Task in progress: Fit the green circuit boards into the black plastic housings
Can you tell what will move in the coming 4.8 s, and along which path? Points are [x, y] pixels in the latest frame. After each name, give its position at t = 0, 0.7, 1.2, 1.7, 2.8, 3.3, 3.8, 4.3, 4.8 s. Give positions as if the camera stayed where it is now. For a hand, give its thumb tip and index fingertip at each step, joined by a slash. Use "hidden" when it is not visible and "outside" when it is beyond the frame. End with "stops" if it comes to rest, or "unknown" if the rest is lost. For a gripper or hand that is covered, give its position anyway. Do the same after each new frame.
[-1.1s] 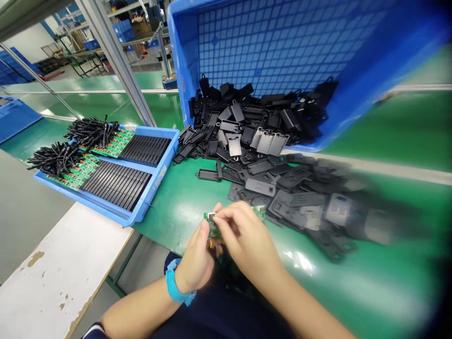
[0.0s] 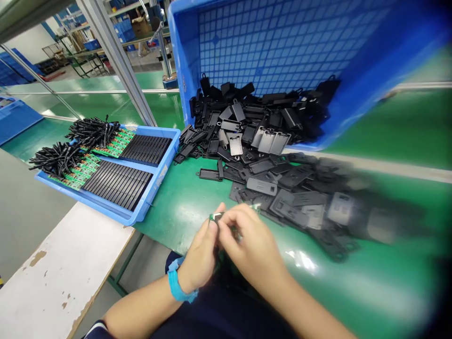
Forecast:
green circuit board with cables: [213, 220] [204, 215] [201, 210] [190, 201] [173, 187] [177, 189] [181, 190] stops
green circuit board with cables: hidden [218, 216] [213, 210] [201, 196] [222, 193] stops
green circuit board with cables: hidden [234, 218] [221, 211] [206, 196] hidden [228, 202] stops
green circuit board with cables: hidden [248, 218] [233, 209] [215, 195] hidden hidden hidden hidden hidden
green circuit board with cables: [256, 208] [263, 219] [242, 209] hidden hidden [259, 160] [228, 221] [231, 230] [230, 225]
black plastic housing base: [209, 174] [209, 174] [209, 174] [209, 174] [209, 174] [200, 170] [216, 220] [229, 229] [229, 223]
left hand: [213, 219]/[223, 205] [203, 210]/[212, 199] [208, 213]/[205, 211] [200, 201]/[198, 202] [182, 190]/[178, 186] [202, 179]/[196, 166] [206, 204]/[221, 203] [232, 223]/[231, 205] [231, 214]/[229, 207]
right hand: [221, 222]/[222, 230] [297, 235]/[288, 226] [237, 210]/[238, 215] [211, 196]/[210, 199] [217, 193]/[212, 194] [235, 179]/[233, 169] [239, 245]/[242, 264] [242, 249]/[240, 265] [243, 246]/[241, 256]

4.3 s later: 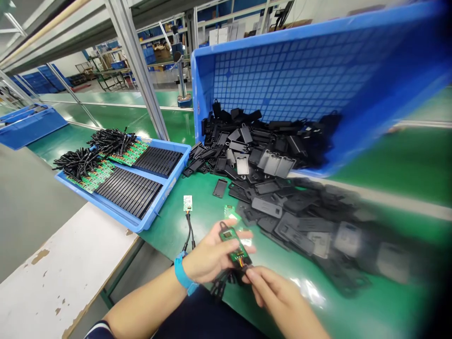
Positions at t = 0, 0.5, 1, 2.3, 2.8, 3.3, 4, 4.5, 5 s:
green circuit board with cables: hidden hidden hidden hidden [246, 239] [246, 239] [236, 232] [234, 234] [231, 237]
black plastic housing base: [234, 247] [233, 241] [237, 242] [257, 246] [278, 277] hidden hidden hidden hidden
black plastic housing base: [220, 188] [220, 188] [220, 188] [220, 188] [220, 188] [223, 189] [233, 228] [234, 232] [233, 236]
black plastic housing cover: hidden hidden hidden [261, 243] [284, 275] hidden hidden hidden hidden
left hand: [238, 240]/[236, 223] [237, 231]/[234, 224] [240, 234]/[239, 225] [257, 246]/[264, 236] [288, 295]/[282, 254] [220, 186]/[217, 186] [228, 232]/[230, 220] [236, 227]/[238, 223] [233, 232]/[236, 229]
right hand: [245, 269]/[243, 286] [247, 266]/[244, 276] [253, 264]/[249, 275] [269, 251]/[266, 248] [297, 280]/[286, 269] unknown

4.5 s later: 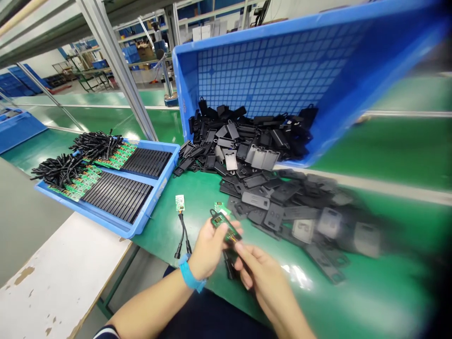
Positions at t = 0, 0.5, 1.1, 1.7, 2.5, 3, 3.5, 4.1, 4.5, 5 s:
green circuit board with cables: [226, 229] [224, 233] [208, 223] hidden hidden hidden hidden hidden hidden hidden
black plastic housing base: [225, 228] [223, 232] [209, 223] [227, 234] [230, 232] [267, 252] hidden hidden hidden hidden
black plastic housing base: hidden hidden hidden hidden hidden hidden [191, 165] [195, 205] [218, 222] [223, 223]
black plastic housing cover: [256, 201] [256, 201] [256, 201] [231, 227] [230, 227] [267, 248] hidden hidden hidden hidden
left hand: [227, 223]/[229, 218] [224, 228]/[227, 225] [212, 219]/[214, 214] [221, 218]/[234, 228] [237, 236]/[236, 222] [258, 250]/[251, 213] [193, 172]/[190, 163] [196, 205]/[191, 195] [211, 208]/[229, 212] [230, 221]/[228, 216]
right hand: [236, 243]/[236, 258] [234, 252]/[231, 256] [239, 227]/[238, 224] [252, 233]/[233, 226] [255, 241]/[237, 231] [269, 237]/[261, 236] unknown

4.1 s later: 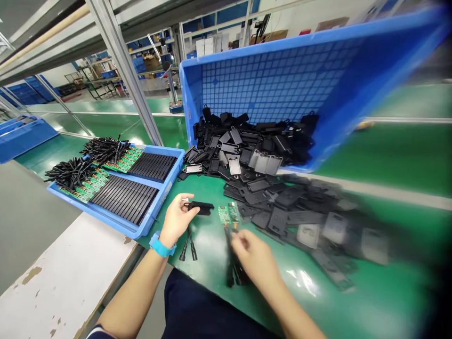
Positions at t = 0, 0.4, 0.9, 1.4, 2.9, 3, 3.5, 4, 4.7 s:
green circuit board with cables: [234, 212] [234, 212] [234, 212] [234, 212] [234, 212] [234, 212] [234, 212] [234, 212] [232, 225]
green circuit board with cables: [225, 216] [231, 222] [229, 224] [228, 226] hidden hidden hidden hidden hidden
black plastic housing base: [201, 207] [224, 225] [228, 226] [227, 225] [226, 225] [226, 225] [245, 245] hidden hidden
black plastic housing base: [194, 169] [194, 169] [194, 169] [194, 169] [194, 169] [194, 169] [194, 169] [195, 170] [212, 226]
black plastic housing cover: hidden hidden hidden hidden [227, 220] [227, 221] [246, 242] hidden hidden
left hand: [201, 207]/[197, 198] [216, 210]/[234, 215] [235, 223]/[233, 219] [231, 220]/[231, 219] [229, 228]/[231, 216] [230, 231]/[230, 216] [255, 256]/[250, 230] [198, 164]/[195, 160] [210, 214]/[218, 213]
right hand: [233, 234]/[235, 246] [248, 247]/[246, 256] [240, 248]/[240, 259] [238, 247]/[236, 254] [229, 236]/[226, 209] [230, 240]/[226, 214] [263, 235]/[252, 231] [256, 237]/[256, 242] [243, 245]/[245, 248]

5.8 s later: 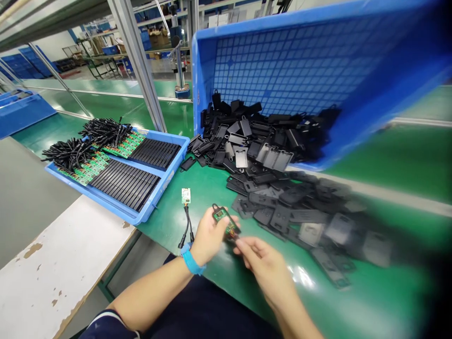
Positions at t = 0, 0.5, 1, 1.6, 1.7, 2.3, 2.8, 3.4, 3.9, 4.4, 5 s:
green circuit board with cables: [186, 196] [186, 196] [186, 196] [186, 196] [186, 196] [186, 196] [186, 196] [186, 201] [228, 229] stops
green circuit board with cables: [226, 222] [231, 225] [211, 209] hidden hidden hidden hidden hidden hidden hidden hidden
black plastic housing base: [225, 221] [232, 224] [211, 210] [253, 230] [254, 231] [256, 235] [271, 246] hidden hidden hidden hidden
black plastic housing base: [187, 164] [187, 164] [187, 164] [187, 164] [187, 164] [187, 164] [187, 164] [195, 168] [223, 226] [233, 228] [230, 226]
black plastic housing cover: hidden hidden hidden [252, 219] [252, 220] [249, 228] [267, 241] hidden hidden hidden hidden
left hand: [230, 216]/[227, 210] [233, 221]/[230, 213] [213, 204]/[214, 205] [255, 240]/[254, 221] [257, 243]/[254, 220] [252, 240]/[253, 222] [267, 252]/[266, 223] [194, 172]/[192, 169] [216, 233]/[216, 209] [223, 218]/[229, 204] [233, 216]/[229, 206]
right hand: [237, 239]/[236, 245] [238, 237]/[235, 243] [276, 204]/[271, 201] [262, 222]/[256, 198] [262, 222]/[260, 203] [256, 223]/[272, 219] [280, 240]/[275, 237] [193, 218]/[198, 221] [251, 242]/[250, 249] [249, 248]/[247, 252] [241, 244]/[235, 247]

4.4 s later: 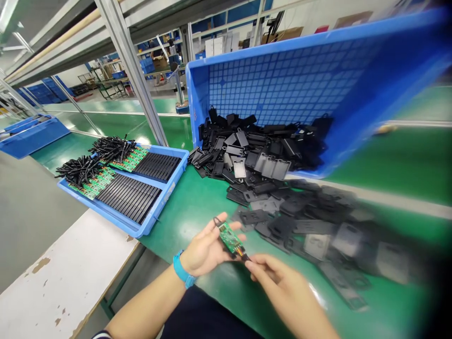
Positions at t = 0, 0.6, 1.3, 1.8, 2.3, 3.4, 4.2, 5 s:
green circuit board with cables: [230, 239] [227, 238] [228, 238] [230, 235] [273, 228] [229, 237] [226, 236] [220, 235]
black plastic housing base: [229, 239] [226, 237] [227, 237] [229, 235] [217, 227] [228, 237] [225, 234] [219, 232]
left hand: [220, 229]/[226, 215] [229, 227]/[227, 217] [228, 226]/[228, 218] [236, 241]/[234, 218] [216, 233]/[217, 209] [232, 239]/[231, 221] [229, 226]/[226, 220] [224, 229]/[224, 218]
right hand: [247, 261]/[246, 265] [239, 257]/[234, 260] [239, 253]/[238, 266] [241, 254]/[242, 268] [297, 269]/[289, 280] [244, 260]/[242, 267] [241, 255]/[241, 271] [230, 249]/[231, 265]

